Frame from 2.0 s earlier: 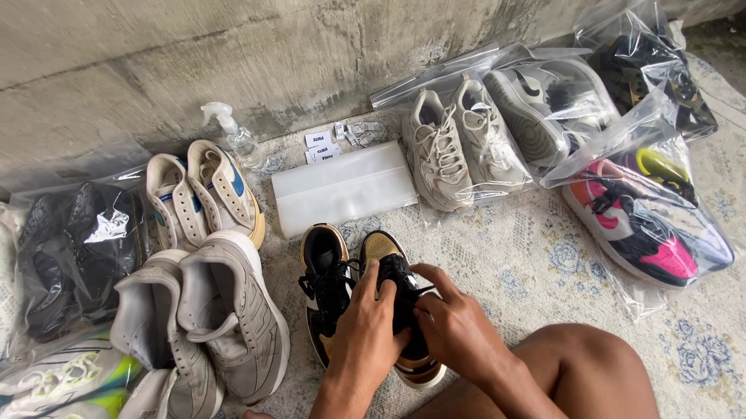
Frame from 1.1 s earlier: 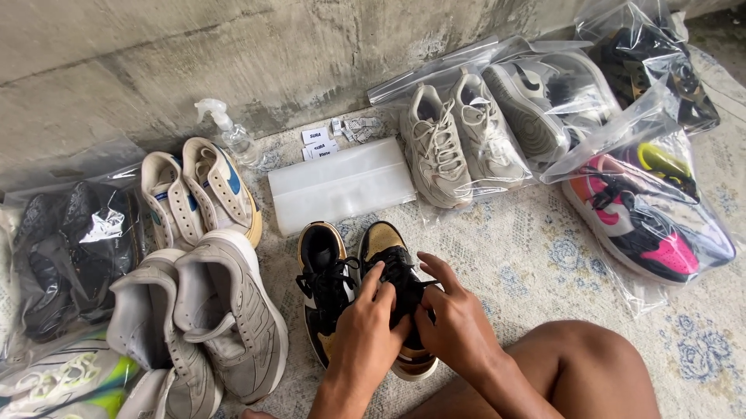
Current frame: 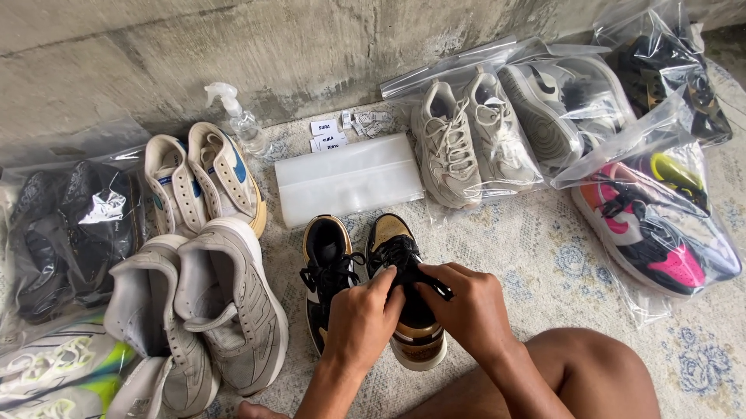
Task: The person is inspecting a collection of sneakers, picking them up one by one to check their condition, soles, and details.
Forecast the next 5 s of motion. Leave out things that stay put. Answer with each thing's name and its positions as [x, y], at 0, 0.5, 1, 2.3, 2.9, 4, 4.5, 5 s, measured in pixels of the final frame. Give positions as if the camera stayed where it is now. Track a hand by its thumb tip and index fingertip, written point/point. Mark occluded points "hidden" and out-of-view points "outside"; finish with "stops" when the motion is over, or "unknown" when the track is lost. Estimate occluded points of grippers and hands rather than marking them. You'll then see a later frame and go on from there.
black, white and gold sneaker: [406, 291] [412, 275] [409, 260] [346, 244] [374, 233] [409, 269] [399, 275] [397, 272]
left hand: [398, 288]/[393, 267] [382, 281]/[377, 260] [365, 277]/[363, 246] [309, 272]/[272, 234] [363, 267]/[351, 228] [414, 291]/[386, 264] [423, 293]/[369, 278] [428, 293]/[386, 284]
right hand: [427, 289]/[424, 264] [440, 263]/[446, 237] [438, 268]/[443, 226] [440, 283]/[419, 254] [403, 324]/[390, 280] [396, 282]/[415, 258] [382, 290]/[417, 259] [383, 292]/[417, 278]

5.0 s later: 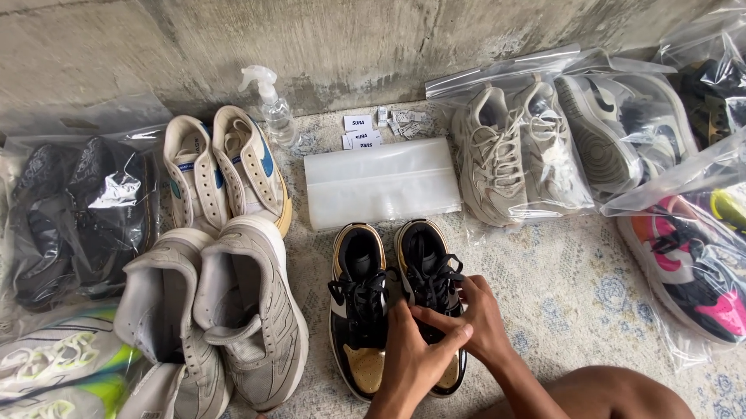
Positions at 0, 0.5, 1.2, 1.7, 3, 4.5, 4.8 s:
black, white and gold sneaker: [431, 298] [422, 297] [420, 311] [422, 323] [430, 335] stops
black, white and gold sneaker: [360, 308] [360, 308] [361, 310] [366, 310] [374, 315] stops
left hand: [469, 329]/[417, 308] [469, 324]/[400, 289] [391, 323]/[323, 292] [380, 325]/[346, 291] [435, 293]/[432, 285] [417, 308]/[417, 303] [414, 313]/[409, 299]
right hand: [415, 318]/[450, 305] [430, 321]/[440, 285] [450, 287]/[441, 291] [461, 293]/[431, 310] [460, 299]/[464, 291] [469, 305]/[462, 301] [470, 315]/[468, 315]

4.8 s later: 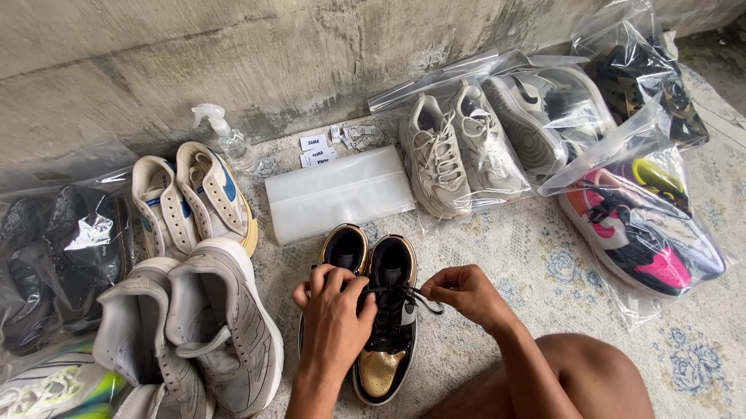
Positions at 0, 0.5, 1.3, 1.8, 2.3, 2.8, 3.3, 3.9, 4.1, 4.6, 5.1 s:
black, white and gold sneaker: [387, 319] [394, 315] [386, 317] [394, 316] [382, 303] [378, 304] [378, 310] [385, 301] [386, 299] [386, 308] [386, 308]
black, white and gold sneaker: [335, 297] [335, 297] [331, 293] [349, 275] [364, 252] [362, 253] [362, 256] [363, 249] [363, 247] [366, 254] [366, 254]
left hand: [374, 297]/[369, 285] [416, 302]/[368, 299] [394, 350]/[308, 292] [383, 353]/[311, 282] [345, 322]/[314, 269] [333, 296]/[316, 262] [328, 319]/[321, 263] [333, 290]/[322, 255] [333, 276]/[319, 246] stops
right hand: [426, 292]/[424, 293] [409, 268]/[416, 262] [389, 244]/[346, 244] [423, 257]/[400, 244] [423, 270]/[412, 251] [419, 279]/[411, 246] [417, 280]/[409, 249] [386, 177]/[382, 172] [378, 145]/[368, 136] [365, 129]/[355, 125] [359, 126]/[357, 123]

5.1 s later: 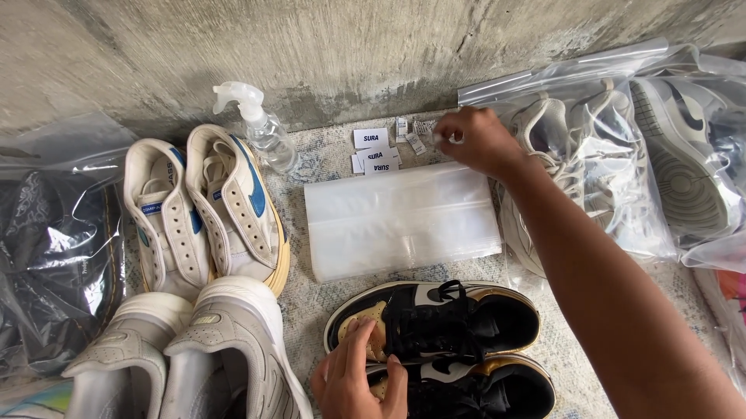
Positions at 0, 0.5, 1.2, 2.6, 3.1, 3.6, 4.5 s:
left hand: [392, 369]/[375, 326] [403, 365]/[377, 327] [402, 358]/[377, 324] outside outside outside outside
right hand: [442, 148]/[439, 144] [423, 132]/[438, 148] [430, 141]/[444, 148] outside outside outside outside

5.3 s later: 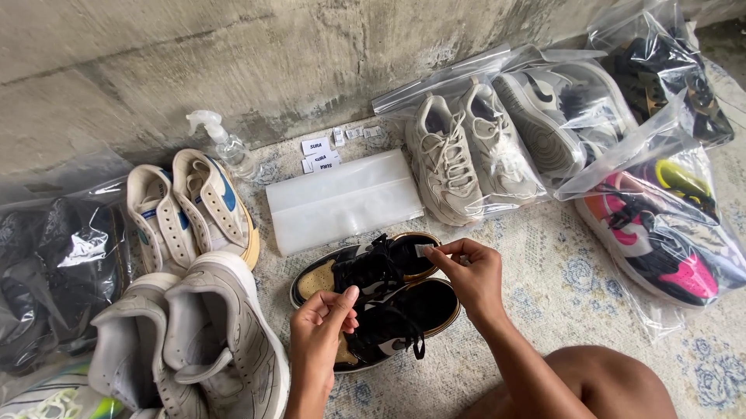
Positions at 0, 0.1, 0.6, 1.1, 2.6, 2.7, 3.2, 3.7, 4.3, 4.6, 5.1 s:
small silica gel packet: hidden hidden [401, 299] [370, 295] [430, 248] [427, 250] hidden hidden hidden hidden hidden
small silica gel packet: hidden hidden hidden hidden hidden hidden [425, 288] [398, 297] [380, 287] stops
small silica gel packet: hidden hidden hidden hidden hidden hidden [428, 293] [413, 296] [396, 299] [387, 300] [392, 304]
left hand: [354, 295]/[352, 309] [353, 294]/[354, 308] [379, 307]/[368, 282] [370, 306]/[368, 300] [393, 320]/[387, 320] [392, 318]/[382, 323] [382, 308]/[373, 290] [398, 314]/[394, 306] [380, 304]/[377, 298] [381, 308]/[380, 303] [380, 310]/[377, 309]
right hand: [430, 253]/[436, 257] [426, 254]/[434, 259] [423, 296]/[390, 265] [414, 294]/[389, 280] [437, 250]/[438, 254] [434, 251]/[434, 251] [452, 247]/[403, 248] [419, 270]/[370, 272] [392, 296]/[384, 293] [394, 292]/[389, 289] [398, 292]/[395, 295]

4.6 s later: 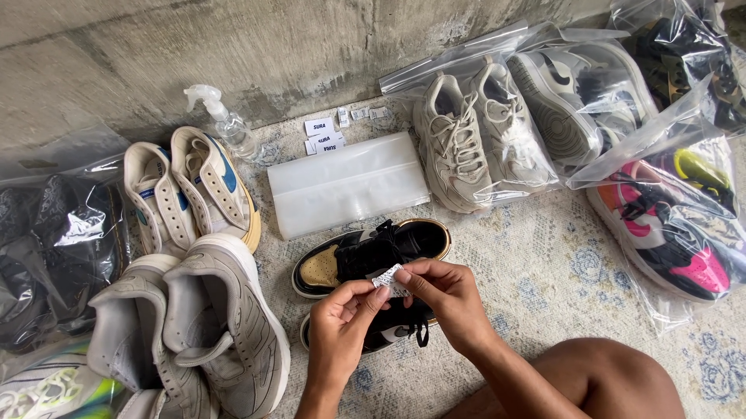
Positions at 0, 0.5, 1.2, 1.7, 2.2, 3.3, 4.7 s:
small silica gel packet: [388, 277] [389, 279] [415, 270] [440, 267] hidden hidden hidden
small silica gel packet: [394, 289] [399, 293] [406, 298] [397, 287] [402, 294] hidden hidden
left hand: [387, 297]/[386, 291] [387, 299]/[383, 298] [392, 305]/[395, 296] [385, 301]/[385, 290] [388, 303]/[392, 294] [339, 296]/[322, 277] [282, 305]/[296, 274]
right hand: [401, 280]/[396, 277] [405, 280]/[402, 283] [433, 271]/[424, 255] [444, 279]/[449, 272] [416, 297]/[412, 293] [456, 282]/[457, 269] [475, 258]/[456, 217]

